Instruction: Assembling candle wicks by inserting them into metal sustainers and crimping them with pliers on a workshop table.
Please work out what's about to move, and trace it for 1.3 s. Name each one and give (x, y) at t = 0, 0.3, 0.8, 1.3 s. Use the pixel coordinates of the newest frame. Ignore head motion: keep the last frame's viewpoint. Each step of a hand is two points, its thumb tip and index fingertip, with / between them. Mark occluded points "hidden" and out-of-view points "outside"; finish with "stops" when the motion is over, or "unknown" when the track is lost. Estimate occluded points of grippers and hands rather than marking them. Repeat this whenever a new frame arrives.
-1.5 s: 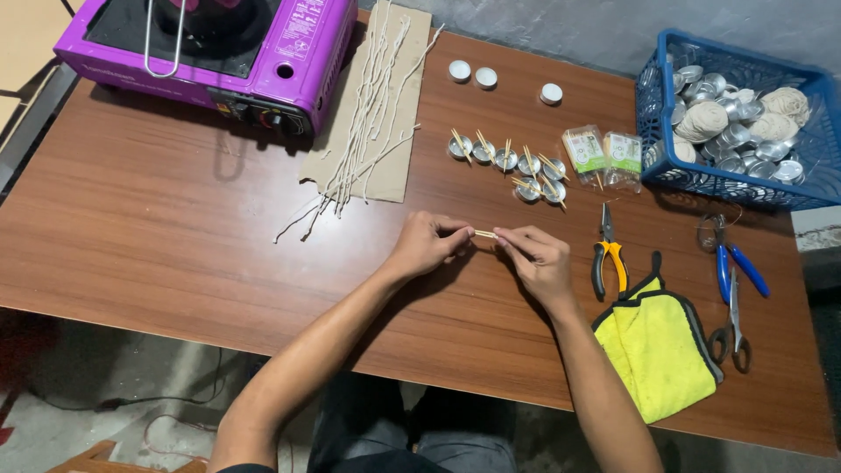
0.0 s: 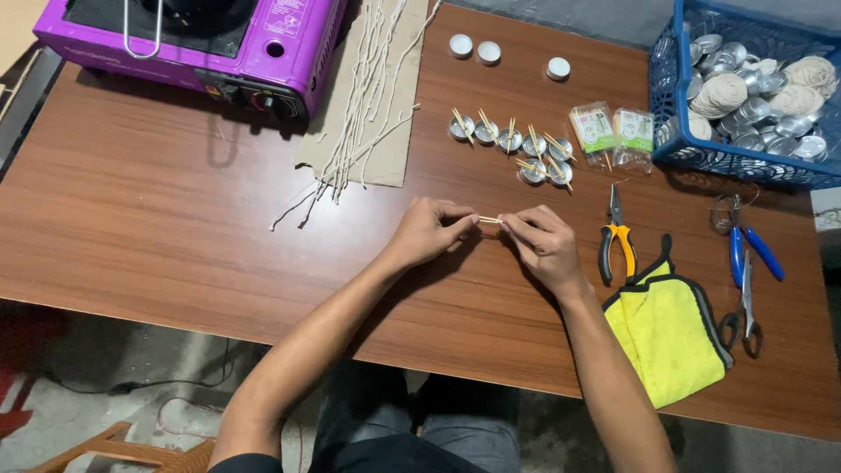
left hand: (475, 221)/(481, 212) (483, 234)/(487, 225) (478, 229)/(482, 226) (476, 231)/(478, 232)

